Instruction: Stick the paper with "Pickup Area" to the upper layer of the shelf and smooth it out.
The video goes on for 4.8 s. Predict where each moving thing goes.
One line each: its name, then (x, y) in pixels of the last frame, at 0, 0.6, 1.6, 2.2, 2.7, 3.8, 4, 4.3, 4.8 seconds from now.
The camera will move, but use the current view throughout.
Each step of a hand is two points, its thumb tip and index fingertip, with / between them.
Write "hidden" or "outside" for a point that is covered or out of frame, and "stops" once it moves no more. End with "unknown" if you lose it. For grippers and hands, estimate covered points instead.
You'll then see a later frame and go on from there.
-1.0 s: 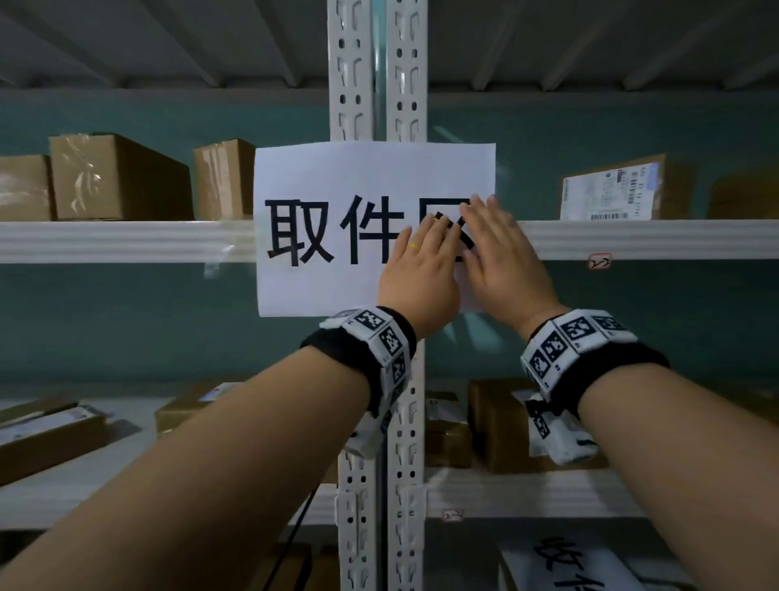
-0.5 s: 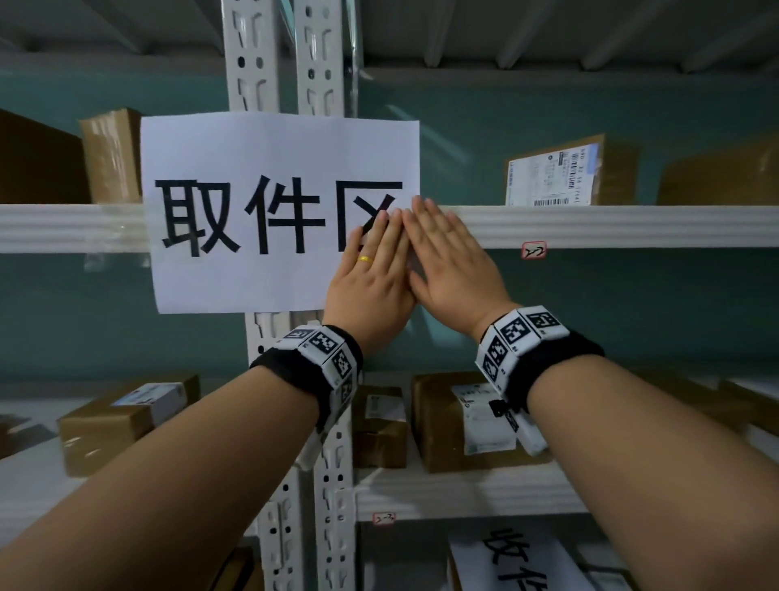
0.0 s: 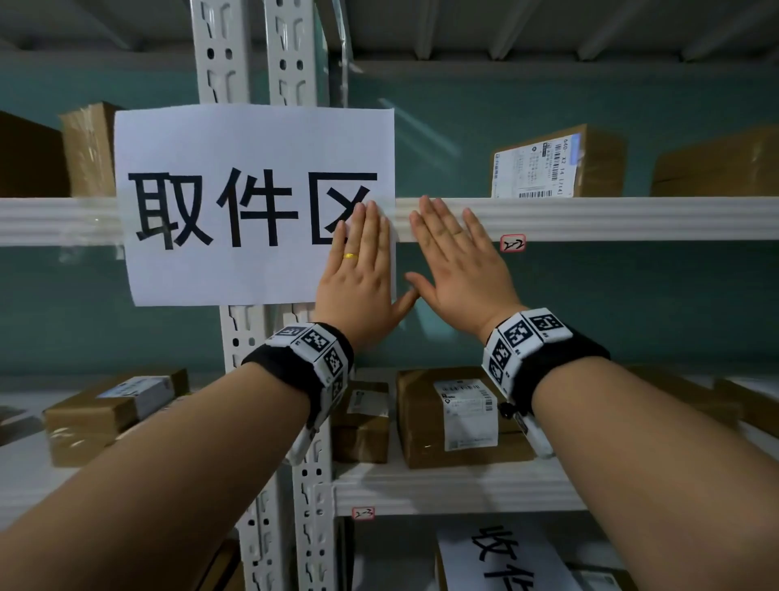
left hand: (415, 281)/(378, 221) (398, 274)/(366, 211) (396, 282)/(368, 212) (283, 263)/(264, 203) (144, 265)/(123, 203) (155, 302)/(138, 239) (134, 310)/(111, 246) (97, 303)/(71, 244) (149, 258)/(139, 198)
right hand: (410, 271)/(419, 213) (399, 267)/(401, 210) (386, 266)/(392, 210) (270, 253)/(269, 197) (128, 267)/(122, 206) (132, 273)/(130, 207) (136, 275)/(135, 208) (130, 276)/(130, 206) (140, 270)/(134, 207)

